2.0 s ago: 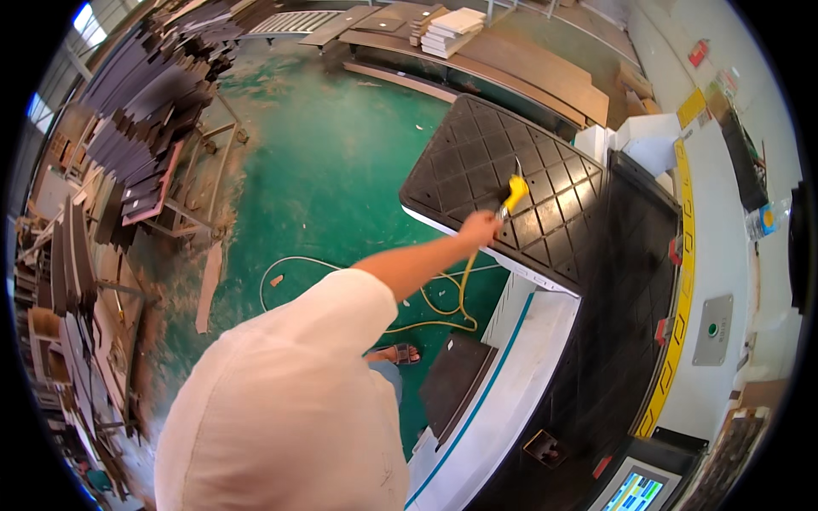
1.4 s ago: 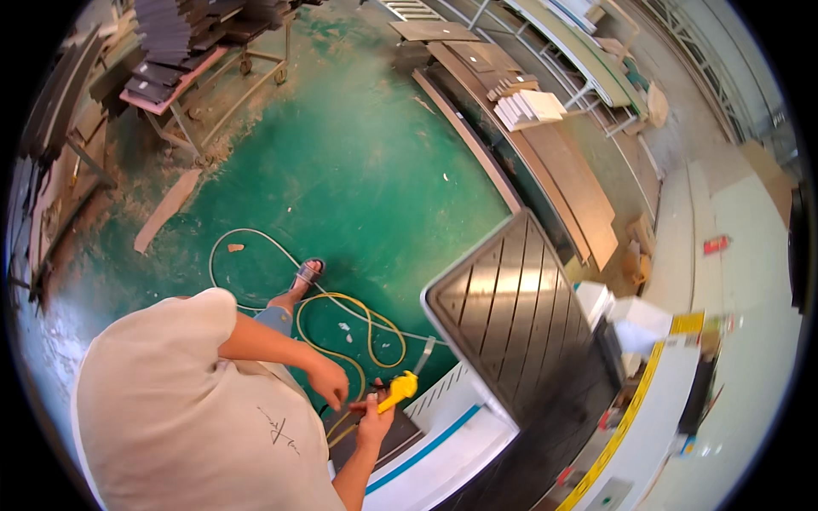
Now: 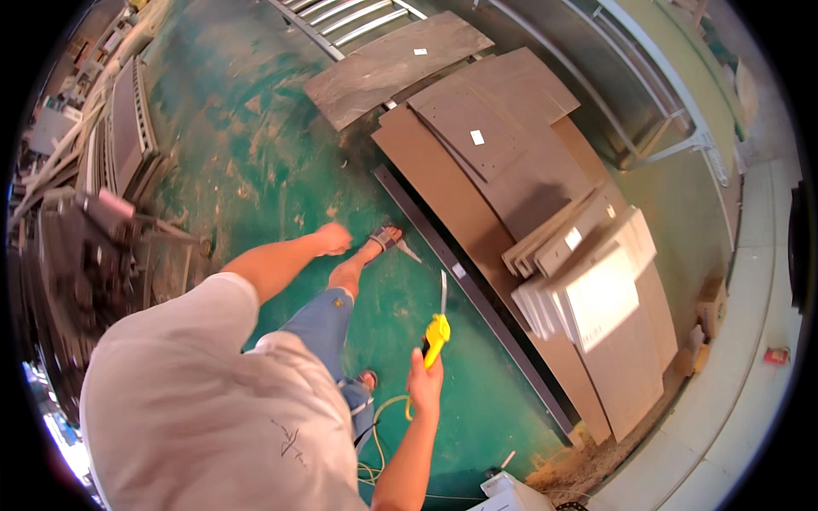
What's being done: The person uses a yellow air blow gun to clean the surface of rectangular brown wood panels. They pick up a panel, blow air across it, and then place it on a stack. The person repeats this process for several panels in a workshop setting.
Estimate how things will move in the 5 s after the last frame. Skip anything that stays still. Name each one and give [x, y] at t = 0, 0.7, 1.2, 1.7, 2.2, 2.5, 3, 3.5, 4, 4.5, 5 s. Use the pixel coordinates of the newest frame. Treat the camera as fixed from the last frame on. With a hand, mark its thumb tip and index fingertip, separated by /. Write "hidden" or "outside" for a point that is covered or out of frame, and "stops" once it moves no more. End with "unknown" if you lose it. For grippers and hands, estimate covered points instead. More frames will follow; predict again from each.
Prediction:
yellow air blow gun: [437, 333] [458, 244] [415, 275] [404, 274] [408, 264] [437, 263] [367, 373] [267, 507] outside outside outside
brown wood panel with drilled holes and white label: [470, 124] [470, 124] [492, 123] [484, 125] [461, 128] [473, 112] [469, 208] outside outside outside outside
left hand: [347, 248]/[342, 247] [465, 152]/[455, 163] [471, 139]/[453, 152] [448, 126]/[432, 116] [424, 148]/[406, 147] [434, 125]/[430, 134] [395, 198]/[405, 207] [375, 503]/[394, 490] outside outside outside
right hand: [422, 349]/[429, 339] [444, 242]/[445, 248] [407, 277]/[398, 276] [394, 273]/[387, 278] [401, 263]/[394, 268] [420, 258]/[405, 256] [347, 383]/[336, 372] outside/[264, 498] outside outside outside

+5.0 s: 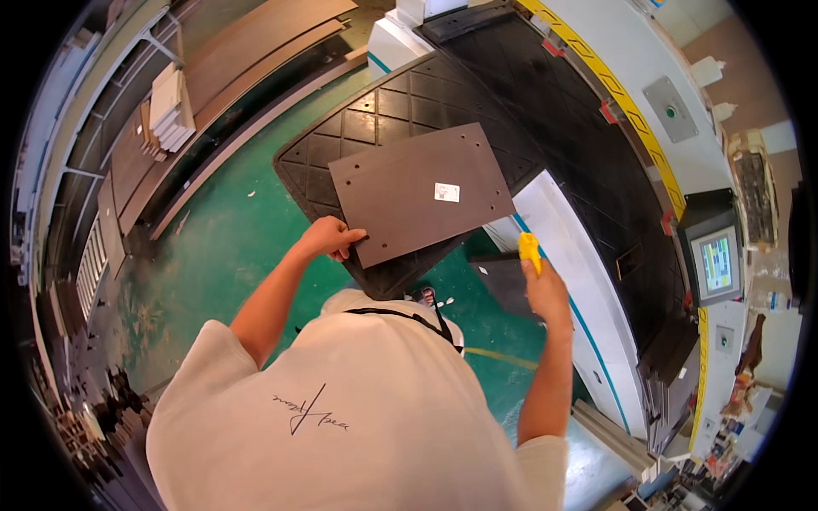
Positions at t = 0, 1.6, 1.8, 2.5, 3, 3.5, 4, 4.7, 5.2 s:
yellow air blow gun: [529, 248] [386, 182] [421, 234] [491, 212] [289, 212] [242, 259] [313, 228] [339, 223] [340, 222]
small dark scraper blade: hidden hidden hidden hidden hidden [712, 131] [464, 119] [336, 158] [338, 158]
left hand: [362, 239]/[353, 239] [380, 265]/[342, 220] [379, 266]/[341, 219] [378, 257]/[360, 218] [314, 206]/[324, 206] [261, 266]/[254, 253] [334, 231]/[326, 238] [362, 232]/[352, 250] [362, 231]/[353, 248]
right hand: [527, 260]/[535, 269] [391, 195]/[420, 189] [432, 250]/[456, 240] [491, 231]/[494, 234] [672, 142]/[677, 139] [716, 137]/[721, 133] [464, 92]/[457, 86] [336, 155]/[337, 156] [337, 153]/[340, 152]

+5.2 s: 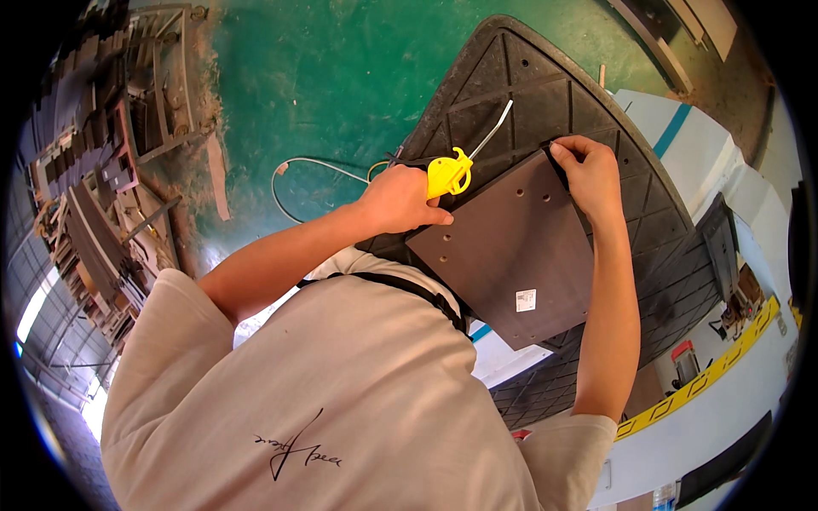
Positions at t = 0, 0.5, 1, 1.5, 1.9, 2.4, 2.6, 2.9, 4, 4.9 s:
small dark scraper blade: [547, 147] [546, 151] [547, 148] [547, 151] [544, 152] [545, 151] [547, 150] [544, 156] [542, 148] [508, 169]
left hand: [445, 220]/[418, 211] [445, 219]/[419, 211] [453, 222]/[424, 210] [461, 220]/[423, 204] [461, 222]/[421, 206] [461, 221]/[421, 205] [460, 220]/[420, 205] [460, 219]/[422, 206] [458, 219]/[427, 209] [458, 208]/[431, 204]
right hand: [556, 148]/[557, 144] [552, 153]/[552, 150] [553, 153]/[553, 148] [556, 154]/[555, 151] [550, 154]/[551, 150] [553, 153]/[552, 148] [552, 155]/[554, 153] [555, 159]/[555, 157] [549, 149]/[550, 146] [514, 185]/[519, 182]

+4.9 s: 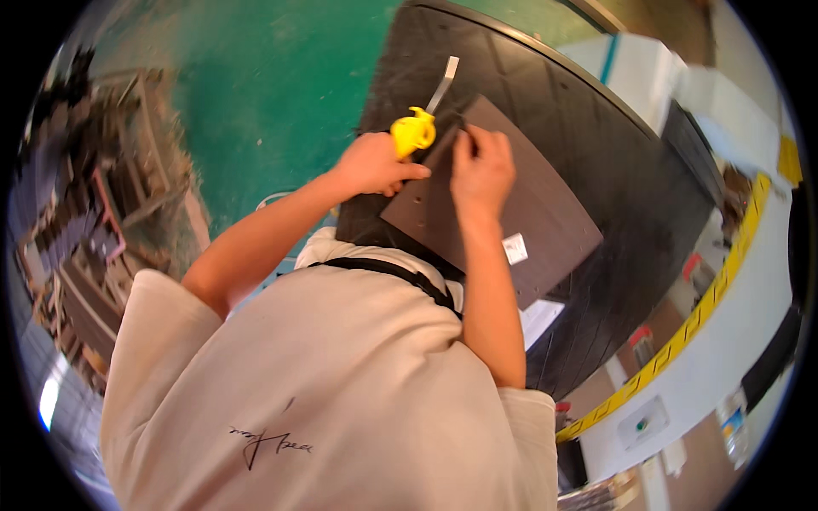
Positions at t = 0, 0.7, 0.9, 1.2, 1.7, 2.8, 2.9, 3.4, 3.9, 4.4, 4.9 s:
yellow air blow gun: [413, 132] [401, 124] [402, 126] [386, 107] [436, 118] [413, 102] [413, 103] [419, 124] [409, 122] stops
brown wood panel with drilled holes and white label: [501, 204] [493, 197] [487, 192] [494, 205] [501, 205] [510, 209] stops
small dark scraper blade: [460, 123] [601, 234] [585, 219] [465, 126] [397, 200] [613, 208] [600, 227] [533, 308] [548, 278] [547, 273] [530, 291]
left hand: [426, 174]/[400, 178] [418, 165]/[398, 168] [416, 166]/[399, 171] [405, 148]/[392, 153] [441, 151]/[419, 139] [430, 142]/[394, 138] [428, 143]/[393, 140] [428, 158]/[399, 143] [417, 158]/[391, 140] [413, 159]/[387, 141] [417, 165]/[393, 143]
right hand: [470, 135]/[475, 132] [597, 236]/[598, 236] [581, 209]/[582, 210] [469, 140]/[472, 140] [403, 212]/[409, 207] [612, 215]/[611, 216] [592, 231]/[590, 232] [527, 316]/[530, 311] [553, 280]/[553, 272] [550, 272]/[548, 268] [533, 293]/[530, 291]

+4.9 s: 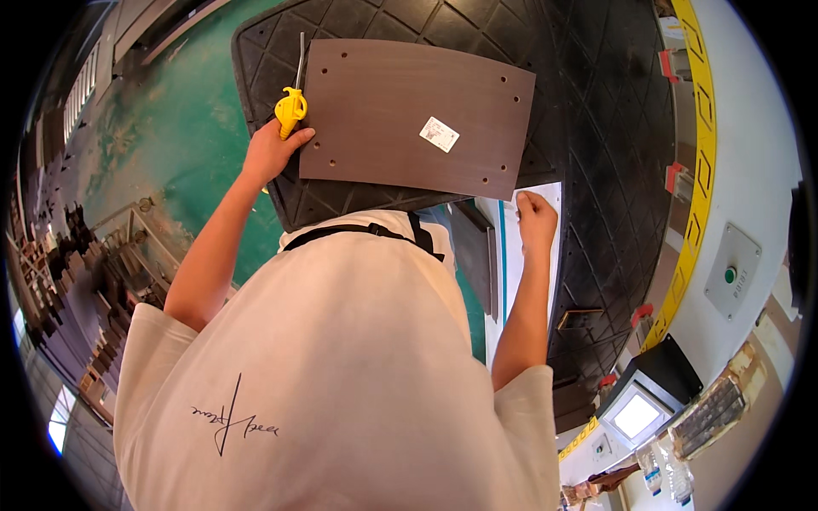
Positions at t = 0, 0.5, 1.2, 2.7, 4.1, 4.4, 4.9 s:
yellow air blow gun: [290, 110] [258, 147] [292, 71] [257, 130] [316, 91] [280, 122] [224, 193]
brown wood panel with drilled holes and white label: [415, 115] [411, 131] [430, 97] [414, 87] [436, 95] [428, 91] [428, 91]
small dark scraper blade: [519, 195] [524, 225] [520, 47] [347, 163] [550, 14] [719, 200] [789, 257]
left hand: [313, 133]/[294, 130] [289, 157]/[285, 152] [314, 90]/[299, 96] [279, 137]/[283, 143] [331, 120]/[301, 114] [302, 135]/[289, 139] [260, 212]/[265, 212]
right hand: [521, 195]/[520, 196] [521, 231]/[521, 223] [519, 45]/[516, 48] [354, 158]/[354, 156] [549, 17]/[548, 15] [716, 199]/[717, 196] [753, 251]/[775, 251]

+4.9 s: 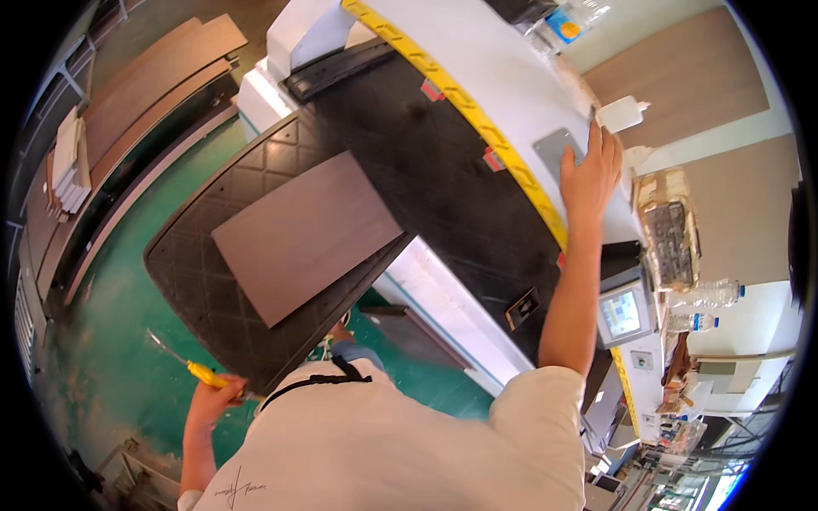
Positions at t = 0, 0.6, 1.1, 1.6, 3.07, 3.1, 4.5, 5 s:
yellow air blow gun: [203, 373] [366, 350] [476, 375] [451, 352] [412, 284] [404, 283] [467, 261] [547, 230]
brown wood panel with drilled holes and white label: [307, 236] [312, 234] [331, 246] [329, 167] [356, 178] [358, 177] [395, 123] [393, 126]
left hand: [238, 377]/[241, 378] [299, 291]/[290, 265] [349, 315]/[353, 268] [315, 166]/[312, 144] [308, 229]/[287, 182] [309, 228]/[286, 181] [381, 177]/[360, 132] [377, 175]/[358, 132]
right hand: [565, 148]/[580, 128] [381, 372]/[362, 366] [479, 393]/[464, 377] [461, 375]/[438, 359] [422, 307]/[418, 294] [415, 303]/[410, 290] [456, 289]/[449, 264] [519, 252]/[531, 227]

